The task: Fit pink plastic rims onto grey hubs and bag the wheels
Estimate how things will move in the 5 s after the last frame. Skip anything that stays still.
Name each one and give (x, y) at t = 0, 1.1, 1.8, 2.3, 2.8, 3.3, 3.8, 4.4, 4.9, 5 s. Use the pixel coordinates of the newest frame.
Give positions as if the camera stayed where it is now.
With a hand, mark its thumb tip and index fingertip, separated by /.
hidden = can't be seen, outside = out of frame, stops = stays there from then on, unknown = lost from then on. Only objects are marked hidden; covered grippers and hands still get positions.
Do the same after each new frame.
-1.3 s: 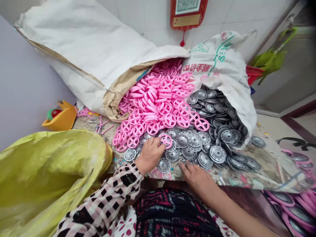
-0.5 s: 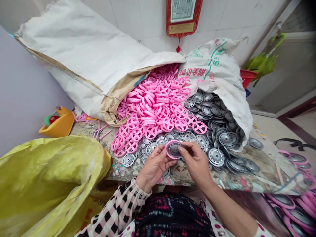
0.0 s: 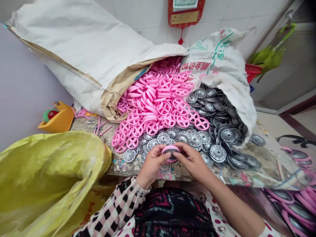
pink plastic rim: hidden (181, 122) (155, 165) (153, 162) (163, 163) (128, 157) hidden hidden hidden hidden
grey wheel hub: (165, 167) (165, 167) (166, 168) (166, 167) (163, 164) (129, 159) hidden hidden hidden hidden
pink plastic rim: hidden hidden hidden hidden hidden hidden (168, 122) (174, 158) stops
grey wheel hub: hidden hidden hidden hidden hidden hidden hidden (184, 141) (178, 154) (176, 157)
right hand: (174, 153)/(171, 148) (179, 126)/(181, 125) (167, 171)/(163, 167) (171, 170)/(165, 167) (167, 164)/(165, 157) (168, 152)/(166, 152) (167, 124)/(168, 125) (186, 144)/(188, 136) (181, 152)/(180, 149) (181, 154)/(179, 152)

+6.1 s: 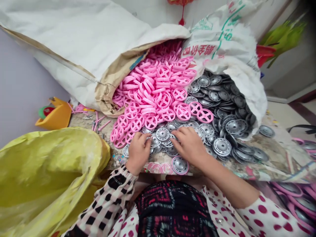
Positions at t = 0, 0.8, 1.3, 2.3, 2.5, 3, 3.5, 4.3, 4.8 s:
pink plastic rim: hidden (158, 126) (171, 146) (163, 167) stops
grey wheel hub: (163, 134) (164, 131) (171, 146) (163, 165) stops
pink plastic rim: hidden hidden hidden hidden hidden hidden (147, 131) (171, 151) (175, 159)
grey wheel hub: hidden hidden hidden hidden hidden (162, 140) (166, 138) (180, 144) (178, 159)
left hand: (150, 138)/(151, 135) (157, 133)/(154, 130) (172, 150)/(170, 142) (161, 166)/(162, 156) (161, 167)/(163, 156) (140, 140)/(141, 135) (146, 141)/(146, 140) (178, 163)/(166, 153) (177, 156)/(173, 153)
right hand: (172, 140)/(172, 134) (165, 138)/(163, 124) (172, 146)/(169, 137) (163, 149)/(160, 140) (157, 148)/(152, 135) (162, 149)/(160, 135) (166, 148)/(165, 134) (187, 144)/(176, 141) (182, 168)/(174, 152)

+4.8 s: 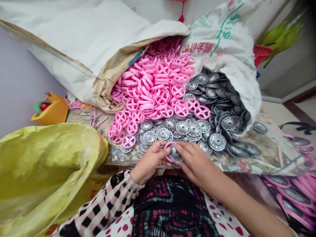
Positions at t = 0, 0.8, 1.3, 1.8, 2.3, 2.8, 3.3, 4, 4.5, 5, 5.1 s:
pink plastic rim: (172, 152) (176, 169) (178, 159) stops
grey wheel hub: (175, 153) (176, 170) (178, 158) stops
pink plastic rim: (128, 142) (128, 142) (130, 141) (129, 141) (136, 139) (163, 145) (163, 152) (162, 156) stops
grey wheel hub: hidden hidden hidden hidden (156, 134) (164, 146) (163, 152) (161, 155) stops
pink plastic rim: (181, 109) (181, 109) (181, 109) (181, 109) (181, 109) (181, 109) (181, 109) (181, 109) (181, 108) (181, 116) (181, 116)
left hand: (174, 150)/(171, 147) (178, 170)/(178, 163) (130, 148)/(129, 145) (131, 146)/(130, 147) (132, 142)/(130, 142) (163, 145)/(159, 143) (164, 150)/(163, 147) (161, 150)/(160, 143) (179, 113)/(181, 117) (176, 117)/(176, 118) (177, 119)/(177, 120)
right hand: (179, 161)/(171, 146) (180, 167)/(178, 161) (183, 158)/(180, 151) (172, 153)/(170, 147) (155, 139)/(150, 135) (167, 145)/(167, 137) (173, 149)/(169, 144) (182, 134)/(184, 123) (187, 137)/(189, 126) (184, 133)/(187, 120) (183, 130)/(185, 119)

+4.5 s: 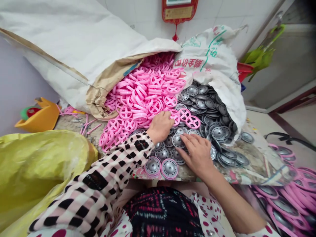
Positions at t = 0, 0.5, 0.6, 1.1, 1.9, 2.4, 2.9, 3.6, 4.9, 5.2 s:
pink plastic rim: (173, 118) (173, 127) (173, 126) (175, 124) (170, 145) (162, 156) (153, 167) hidden hidden (149, 162)
grey wheel hub: (179, 140) (177, 137) (176, 135) (176, 131) (170, 146) (162, 156) (153, 166) hidden hidden (149, 161)
pink plastic rim: (193, 122) (193, 122) (193, 122) (193, 122) (193, 122) (193, 122) (192, 122) (163, 171) (167, 169) (173, 164)
grey wheel hub: hidden hidden hidden hidden hidden hidden hidden hidden (167, 170) (174, 164)
left hand: (171, 123)/(173, 127) (168, 128)/(168, 129) (169, 129)/(169, 130) (168, 125)/(171, 124) (173, 150)/(169, 142) (164, 160)/(164, 151) (154, 166)/(152, 158) (164, 165)/(164, 162) (169, 165)/(167, 161) (150, 160)/(149, 152)
right hand: (178, 147)/(180, 136) (176, 143)/(178, 131) (174, 141)/(177, 129) (175, 137)/(177, 125) (173, 147)/(174, 133) (172, 149)/(170, 145) (189, 125)/(192, 126) (175, 165)/(173, 165) (171, 163)/(170, 157) (177, 161)/(178, 154)

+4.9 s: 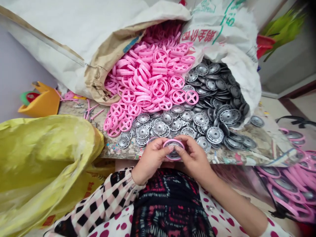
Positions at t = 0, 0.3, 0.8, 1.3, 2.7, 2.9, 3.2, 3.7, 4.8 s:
pink plastic rim: (174, 152) (174, 152) (176, 155) (176, 156) (50, 165) (24, 182) hidden hidden hidden
pink plastic rim: hidden (154, 144) (157, 148) (159, 150) hidden hidden hidden hidden hidden
grey wheel hub: hidden (154, 144) (157, 146) (159, 148) hidden hidden hidden hidden hidden
pink plastic rim: (173, 149) (179, 145) (177, 152) (175, 153) (44, 158) outside hidden hidden hidden
grey wheel hub: (173, 150) (179, 145) (177, 152) (176, 153) (53, 152) (2, 178) hidden hidden hidden
left hand: (176, 145)/(173, 143) (155, 143)/(154, 135) (159, 152)/(159, 141) (160, 159)/(163, 146) unknown
right hand: (177, 144)/(176, 138) (183, 142)/(183, 136) (175, 155)/(179, 145) (170, 158)/(177, 144) (21, 182)/(60, 147) outside/(37, 149) (117, 192)/(109, 189) (147, 171)/(141, 167) (160, 156)/(161, 151)

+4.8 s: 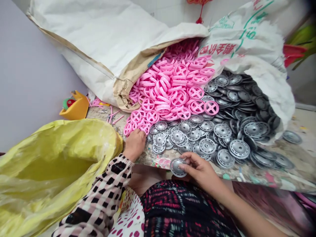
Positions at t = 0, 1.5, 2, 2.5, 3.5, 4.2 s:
pink plastic rim: (142, 130) (181, 162) (180, 160) (180, 162) (183, 163) (183, 163)
grey wheel hub: (179, 167) (181, 163) (179, 159) (180, 161) (183, 163) (183, 163)
pink plastic rim: (183, 113) (183, 113) (185, 113) (199, 134) (173, 162) (174, 161)
left hand: (144, 135)/(144, 138) (180, 161)/(177, 160) (175, 159)/(174, 150) (179, 169)/(179, 160) (173, 161)/(174, 160) (171, 158)/(173, 157)
right hand: (180, 165)/(180, 159) (191, 140)/(187, 139) (184, 117)/(185, 118) (204, 138)/(200, 138) (172, 145)/(171, 139) (176, 136)/(177, 136)

